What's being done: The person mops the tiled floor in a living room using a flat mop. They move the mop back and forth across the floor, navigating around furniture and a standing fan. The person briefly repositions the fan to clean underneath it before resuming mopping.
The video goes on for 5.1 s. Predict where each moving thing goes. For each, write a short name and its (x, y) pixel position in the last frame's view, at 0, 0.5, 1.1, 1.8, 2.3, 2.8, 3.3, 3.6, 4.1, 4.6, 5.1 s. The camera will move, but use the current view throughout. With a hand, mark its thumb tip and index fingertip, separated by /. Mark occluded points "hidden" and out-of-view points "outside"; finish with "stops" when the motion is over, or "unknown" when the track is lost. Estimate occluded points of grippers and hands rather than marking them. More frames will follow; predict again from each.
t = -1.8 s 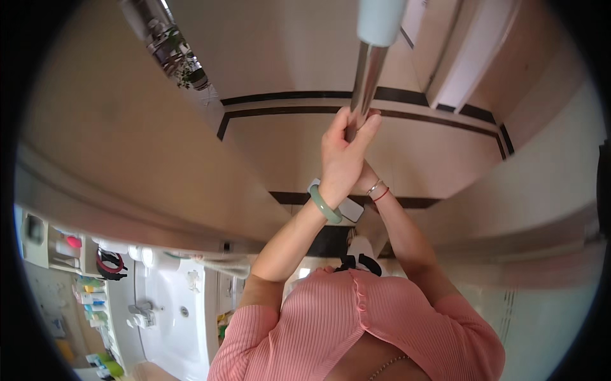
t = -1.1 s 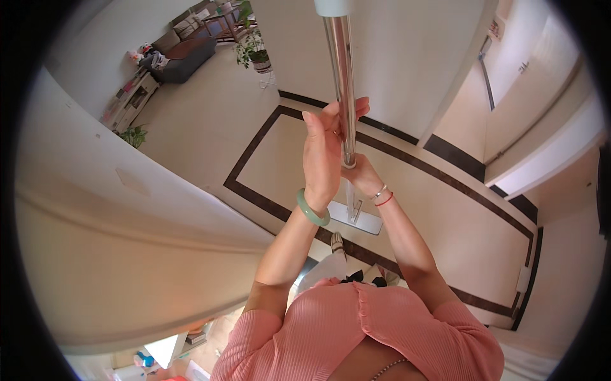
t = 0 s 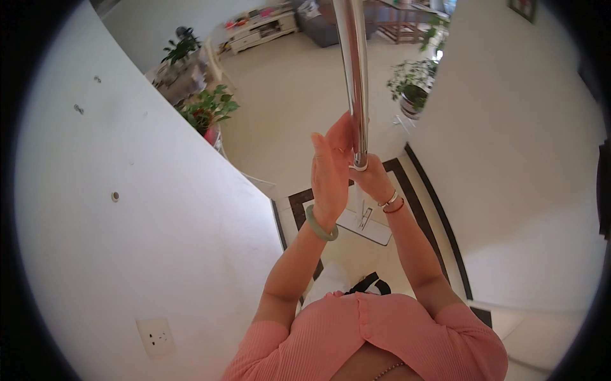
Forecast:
white flat mop with steel pole: (360, 155) (306, 65) (257, 29) (205, 42) (183, 60) (170, 73) (163, 81) (160, 85) (159, 89) (164, 79) (169, 76)
left hand: (309, 135)/(350, 113) (249, 56)/(264, 43) (222, 39)/(228, 31) (184, 49)/(182, 49) (170, 61)/(163, 69) (159, 77)/(149, 88) (145, 123)/(129, 125) (140, 135)/(125, 134) (138, 150)/(122, 149) (136, 155)/(122, 154) (140, 134)/(127, 134)
right hand: (344, 169)/(347, 168) (295, 73)/(291, 67) (256, 36)/(242, 30) (207, 46)/(195, 49) (187, 61)/(176, 66) (176, 73)/(165, 80) (169, 80)/(157, 88) (165, 84)/(154, 92) (167, 86)/(153, 96) (169, 79)/(155, 86) (173, 75)/(162, 82)

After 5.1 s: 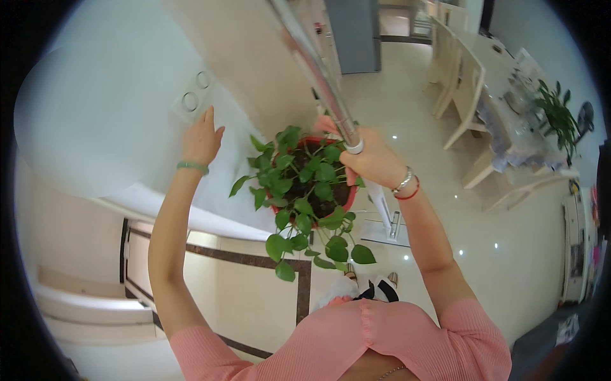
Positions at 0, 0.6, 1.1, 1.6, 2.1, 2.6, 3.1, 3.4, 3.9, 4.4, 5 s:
white flat mop with steel pole: (351, 140) (462, 184) (533, 220) (572, 223) (589, 222) (594, 191) (593, 162) (590, 144) (580, 111) (570, 87) (555, 65)
left hand: (219, 128)/(212, 106) (509, 129)/(493, 152) (569, 196)/(562, 205) (597, 209)/(591, 210) unknown
right hand: (348, 156)/(324, 127) (430, 179)/(435, 189) (508, 213)/(508, 218) (554, 219)/(553, 223) (576, 219)/(575, 223) (583, 188)/(582, 192) (583, 163)/(583, 166) (581, 146)/(581, 149) (572, 114)/(572, 115) (563, 90)/(563, 92) (550, 68)/(550, 70)

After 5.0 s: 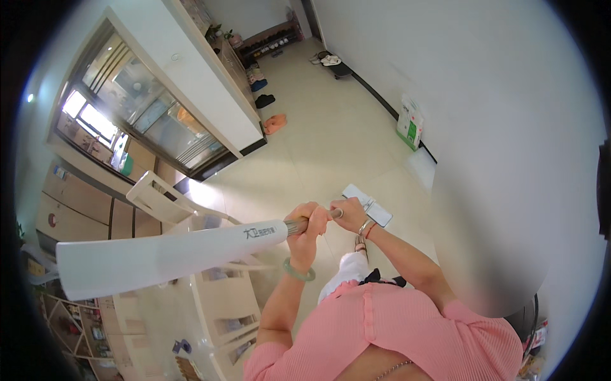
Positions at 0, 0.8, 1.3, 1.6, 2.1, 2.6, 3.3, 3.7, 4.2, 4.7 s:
white flat mop with steel pole: (333, 213) (326, 85) (306, 59) (299, 45) (288, 35) (273, 26) (276, 17) (291, 19) stops
left hand: (321, 211)/(319, 223) (307, 53)/(307, 61) (296, 35)/(294, 41) (291, 24)/(288, 29) (283, 20)/(278, 22) (269, 11)/(267, 14) (271, 7)/(269, 8) (286, 11)/(284, 11) (289, 11)/(287, 11) (291, 14)/(289, 13)
right hand: (329, 213)/(335, 213) (328, 107)/(333, 107) (311, 78)/(312, 78) (304, 63)/(304, 63) (290, 50)/(292, 50) (274, 39)/(276, 39) (278, 27)/(281, 27) (293, 28)/(295, 27) stops

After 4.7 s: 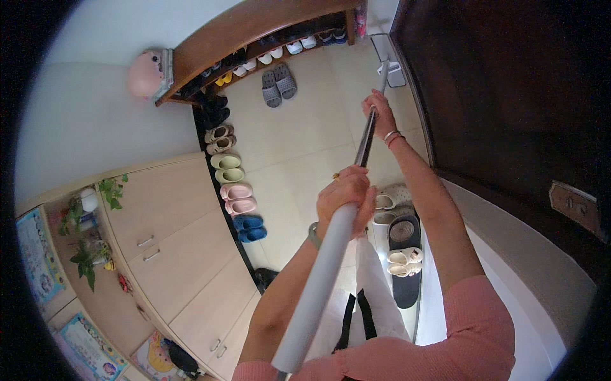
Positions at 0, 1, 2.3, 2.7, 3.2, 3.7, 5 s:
white flat mop with steel pole: (369, 126) (255, 275) (260, 262) (277, 339) (247, 276) (290, 368) (280, 353)
left hand: (374, 190)/(363, 200) (209, 350)/(211, 357) (247, 323)/(246, 331) outside (246, 333)/(246, 343) outside outside
right hand: (363, 106)/(367, 108) (271, 257)/(272, 257) (275, 235)/(277, 232) (291, 321)/(291, 319) (263, 253)/(263, 250) (299, 352)/(299, 351) (291, 339)/(292, 336)

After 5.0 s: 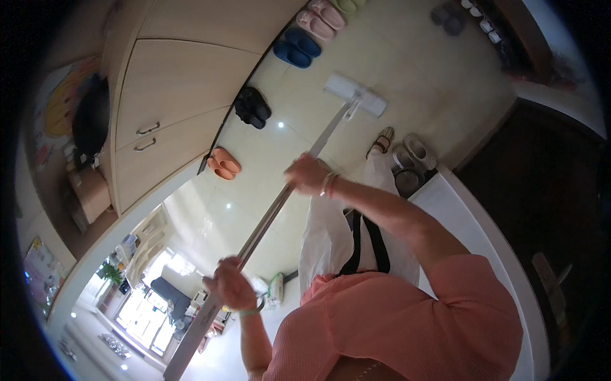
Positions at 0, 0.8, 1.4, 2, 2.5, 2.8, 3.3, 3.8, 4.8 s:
white flat mop with steel pole: (286, 192) (275, 219) (407, 122) (481, 117) (460, 158) (435, 167) (283, 208) (240, 243) (249, 269)
left hand: (220, 273)/(222, 280) (229, 291)/(225, 300) (366, 174)/(356, 181) (480, 131)/(474, 134) (455, 186)/(449, 191) (413, 210)/(407, 221) (231, 281)/(224, 291) (204, 309)/(200, 313) (224, 329)/(224, 330)
right hand: (290, 183)/(295, 181) (277, 203)/(280, 201) (394, 115)/(397, 115) (466, 108)/(467, 108) (441, 141)/(444, 145) (416, 146)/(420, 151) (282, 185)/(288, 188) (254, 218)/(257, 218) (261, 251)/(263, 249)

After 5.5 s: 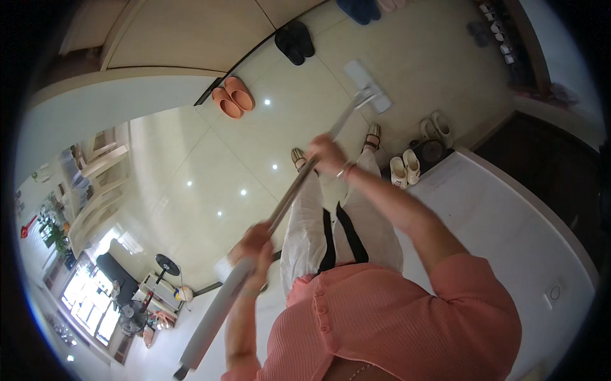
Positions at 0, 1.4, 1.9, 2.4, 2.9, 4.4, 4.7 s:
white flat mop with steel pole: (307, 169) (231, 223) (317, 143) (239, 193) (244, 182) (178, 201) (174, 198)
left hand: (271, 238)/(269, 231) (195, 309)/(193, 316) (288, 206)/(280, 216) (191, 268)/(188, 275) (213, 269)/(207, 273) (134, 247)/(132, 257) (126, 229)/(125, 239)
right hand: (309, 158)/(313, 158) (238, 215)/(239, 212) (327, 130)/(330, 129) (254, 182)/(257, 180) (264, 168)/(265, 168) (206, 187)/(210, 187) (202, 182)/(207, 183)

